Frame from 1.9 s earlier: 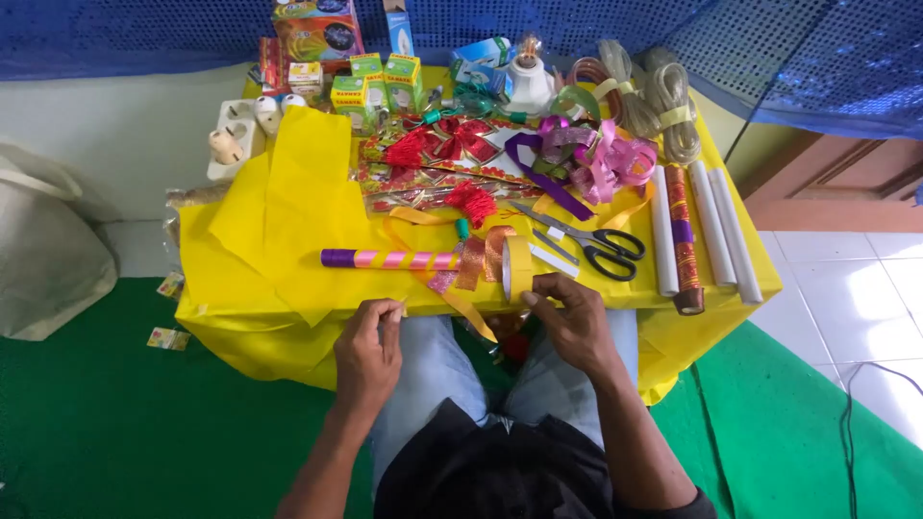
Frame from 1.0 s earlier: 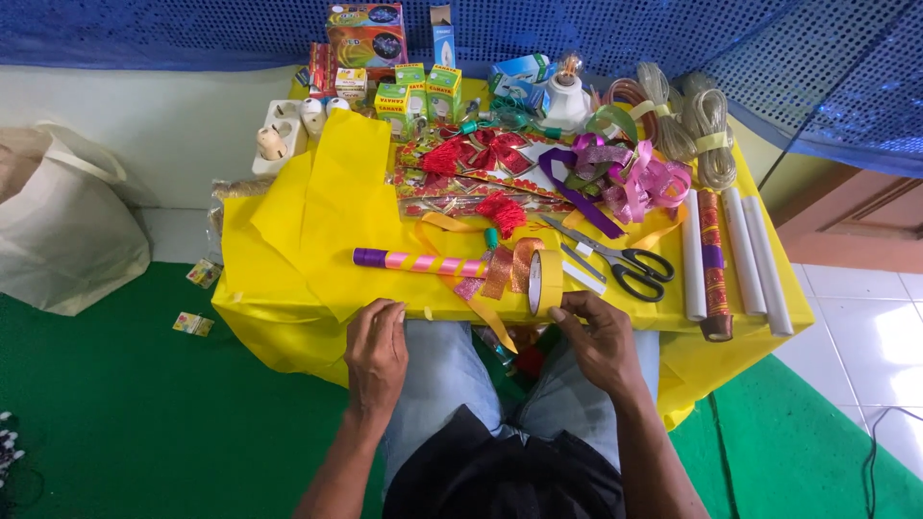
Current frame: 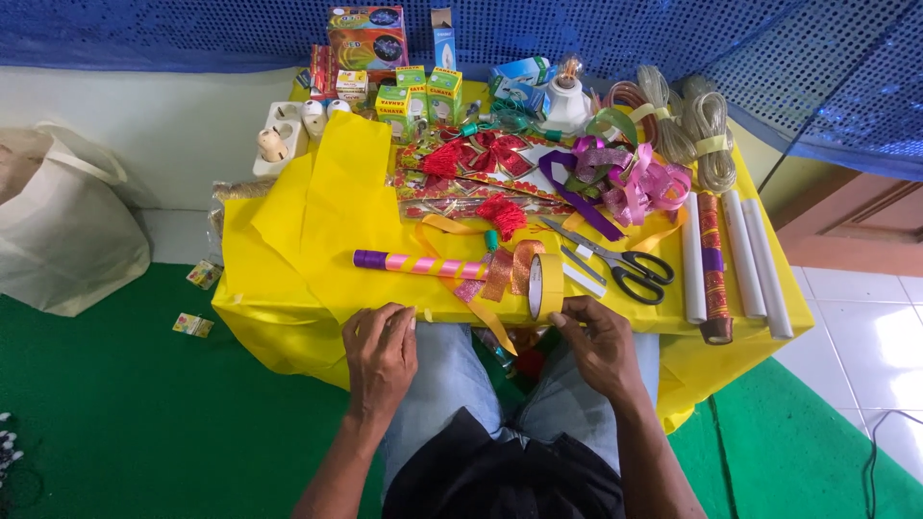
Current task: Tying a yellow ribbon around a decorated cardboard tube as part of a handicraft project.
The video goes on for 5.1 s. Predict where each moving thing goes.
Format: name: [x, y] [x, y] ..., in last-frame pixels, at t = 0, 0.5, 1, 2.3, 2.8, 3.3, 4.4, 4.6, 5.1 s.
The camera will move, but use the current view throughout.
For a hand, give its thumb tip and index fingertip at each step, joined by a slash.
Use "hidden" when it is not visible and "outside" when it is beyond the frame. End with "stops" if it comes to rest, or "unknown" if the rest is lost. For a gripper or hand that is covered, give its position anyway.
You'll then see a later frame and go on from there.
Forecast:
left hand: [411, 321]/[413, 307] [408, 320]/[416, 310] [405, 319]/[413, 309] [496, 311]/[499, 285] [555, 300]/[555, 282] [555, 286]/[550, 280] [556, 293]/[542, 259] [548, 284]/[541, 251] [549, 287]/[561, 274]
right hand: [559, 317]/[553, 309] [557, 320]/[551, 310] [560, 319]/[553, 312] [553, 314]/[549, 314] [556, 312]/[551, 300] [553, 310]/[550, 300] [562, 307]/[558, 300] [606, 279]/[599, 281] [596, 270]/[592, 271]

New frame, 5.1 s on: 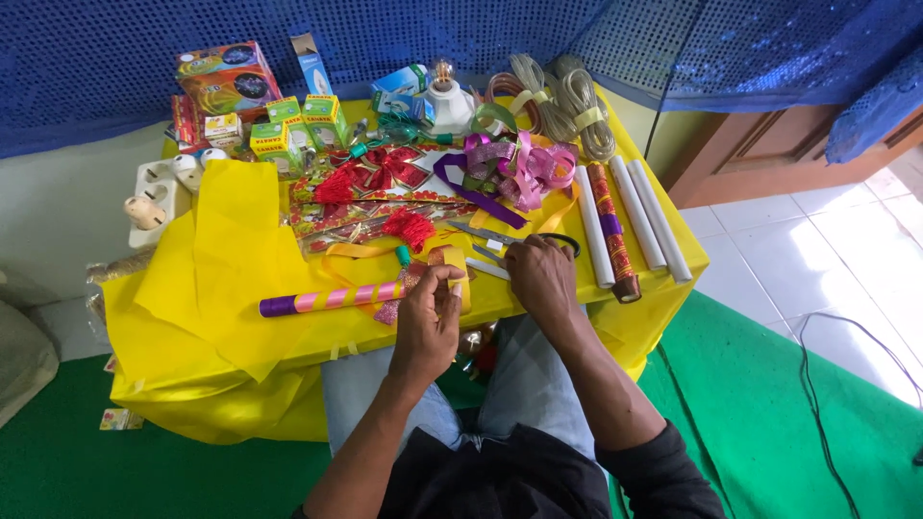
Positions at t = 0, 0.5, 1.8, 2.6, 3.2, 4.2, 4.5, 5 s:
yellow tape roll: [451, 277] [457, 273] [472, 272] stops
thin metal cutter blade: [487, 255] [486, 254] [489, 294] [487, 298] [475, 292] [485, 285] [500, 260] [499, 233]
left hand: [454, 289]/[463, 274] [457, 288]/[448, 256] [470, 287]/[481, 282] [477, 291]/[484, 288] [476, 300]/[482, 281] [474, 291]/[481, 270] [481, 296]/[484, 273] [477, 298]/[476, 269]
right hand: [507, 258]/[504, 260] [508, 263]/[504, 266] [499, 297]/[489, 285] [499, 303]/[489, 294] [494, 305]/[479, 288] [506, 296]/[498, 273] [506, 286]/[501, 274] [486, 281]/[488, 251]

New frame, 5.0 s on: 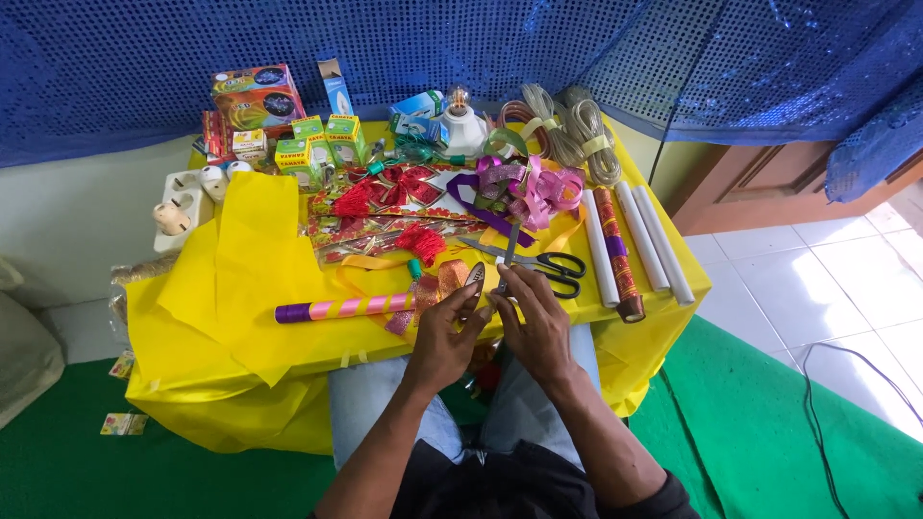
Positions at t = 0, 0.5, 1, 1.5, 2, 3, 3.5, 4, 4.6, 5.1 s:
yellow tape roll: [485, 284] [478, 283] [478, 282] [479, 279] [487, 283] [490, 259] [483, 247] [480, 225] [462, 216] [462, 220]
thin metal cutter blade: [511, 248] [514, 246] [513, 244] [507, 252] [547, 268] [493, 282] [495, 275] [489, 263] [481, 262] [468, 258]
left hand: [487, 310]/[487, 282] [481, 296]/[479, 279] [490, 309]/[486, 281] [486, 301]/[484, 277] [485, 301]/[483, 274] [488, 292]/[497, 259] [497, 281]/[492, 264] [480, 250]/[473, 237] [470, 251]/[462, 217] [465, 253]/[442, 212]
right hand: [496, 294]/[499, 265] [505, 289]/[501, 274] [494, 288]/[500, 260] [500, 294]/[498, 275] [531, 312]/[534, 284] [511, 295]/[506, 272] [502, 282]/[492, 258] [492, 267]/[482, 246] [481, 256]/[472, 252] [474, 261]/[468, 262]

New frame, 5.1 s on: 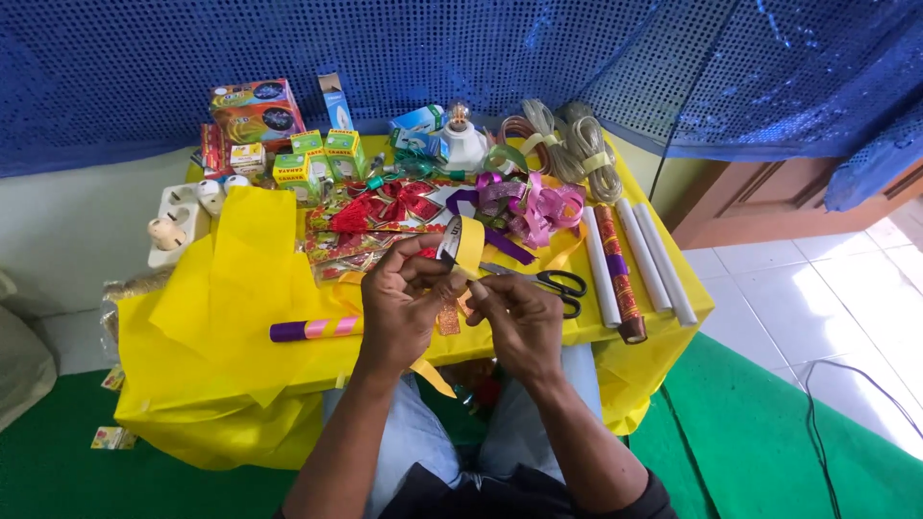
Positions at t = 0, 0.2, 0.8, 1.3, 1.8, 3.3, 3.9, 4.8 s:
yellow tape roll: [463, 247] [463, 250] [427, 258] [415, 271] [338, 270] [341, 285] stops
thin metal cutter blade: [469, 284] [479, 285] [513, 291] [505, 291] [502, 294] [509, 298] stops
left hand: [465, 280]/[443, 237] [471, 282]/[446, 241] [426, 267]/[412, 253] [427, 272]/[422, 262] [374, 280]/[372, 264] [378, 372]/[384, 374] [391, 394]/[387, 372] [398, 325]/[400, 305]
right hand: [475, 287]/[469, 288] [482, 289]/[479, 290] [528, 299]/[527, 293] [515, 293]/[512, 292] [499, 311]/[499, 312] [491, 348]/[486, 345] [503, 342]/[498, 345] [453, 347]/[448, 345]

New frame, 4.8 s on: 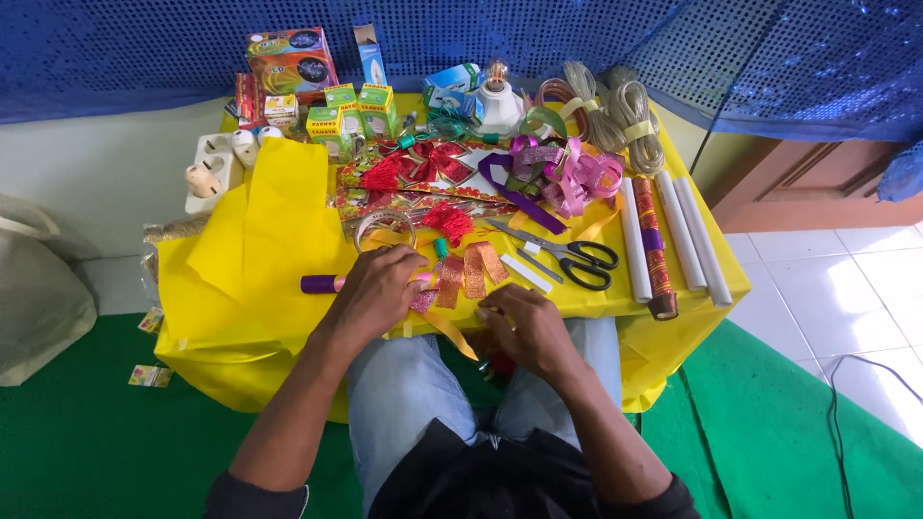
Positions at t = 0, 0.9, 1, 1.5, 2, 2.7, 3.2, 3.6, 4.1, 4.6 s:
pink and yellow striped tube with purple end: [368, 283] [382, 266] [384, 254] [478, 173] [504, 206] [502, 228] [497, 228] [502, 221] [513, 226] [513, 232]
orange glitter ribbon strip: [450, 283] [481, 266] [481, 273] [464, 294] stops
orange glitter ribbon strip: [473, 272] [496, 271] [498, 271] [493, 259] stops
small green plastic mouthpiece: [441, 248] [441, 248] [457, 261] [452, 273] stops
left hand: [427, 286]/[429, 267] [422, 275]/[433, 254] [418, 257]/[430, 235] [483, 147]/[470, 124] [492, 182]/[476, 160] [501, 213]/[496, 162] [501, 212]/[490, 170] [503, 210]/[491, 164] [509, 219]/[489, 163] [506, 217]/[498, 168]
right hand: [482, 310]/[477, 309] [491, 267]/[486, 254] [489, 269]/[485, 249] [475, 276]/[493, 233] [497, 282]/[505, 259] [494, 286]/[494, 268] stops

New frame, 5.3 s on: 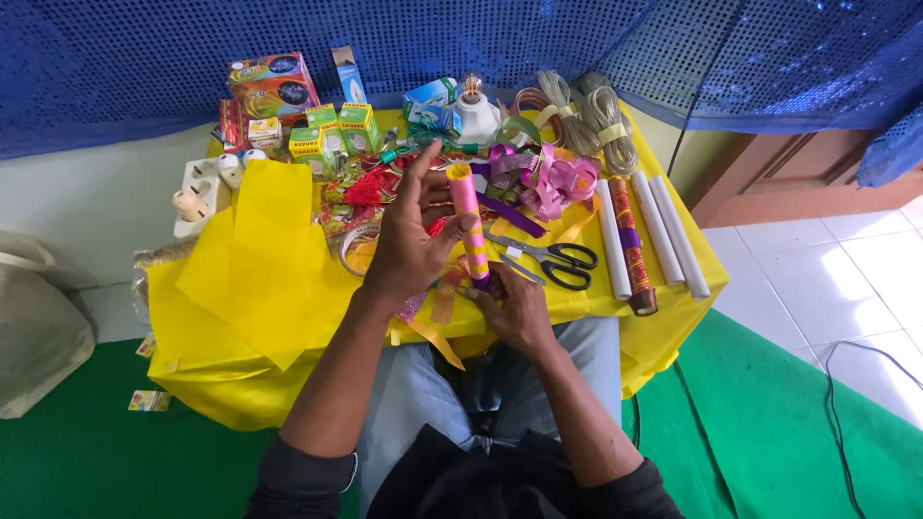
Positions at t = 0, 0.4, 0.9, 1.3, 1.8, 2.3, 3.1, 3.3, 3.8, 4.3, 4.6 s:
pink and yellow striped tube with purple end: [470, 226] [451, 225] [408, 212] [384, 214] [367, 221] [363, 222] [394, 237] [391, 236] [389, 233] [421, 212] [462, 209]
orange glitter ribbon strip: [444, 300] [444, 300] [444, 300] [444, 300] [444, 300] [444, 300] [444, 300] [444, 300] [449, 264] [461, 213] [468, 213]
left hand: [475, 220]/[439, 146] [453, 218]/[439, 192] [395, 193]/[372, 180] [387, 198]/[358, 186] [322, 195]/[323, 177] [305, 208]/[337, 184] [396, 223]/[389, 204] [399, 221]/[389, 202] [388, 208]/[393, 191] [413, 198]/[428, 181] [450, 211]/[466, 199]
right hand: [475, 292]/[482, 269] [475, 293]/[480, 267] [475, 294]/[478, 266] [476, 291]/[477, 270] [477, 291]/[477, 274] [477, 291]/[478, 275] [461, 296]/[455, 284] [443, 307]/[434, 298] [454, 265]/[451, 266] [466, 222]/[478, 198] [482, 222]/[482, 212]

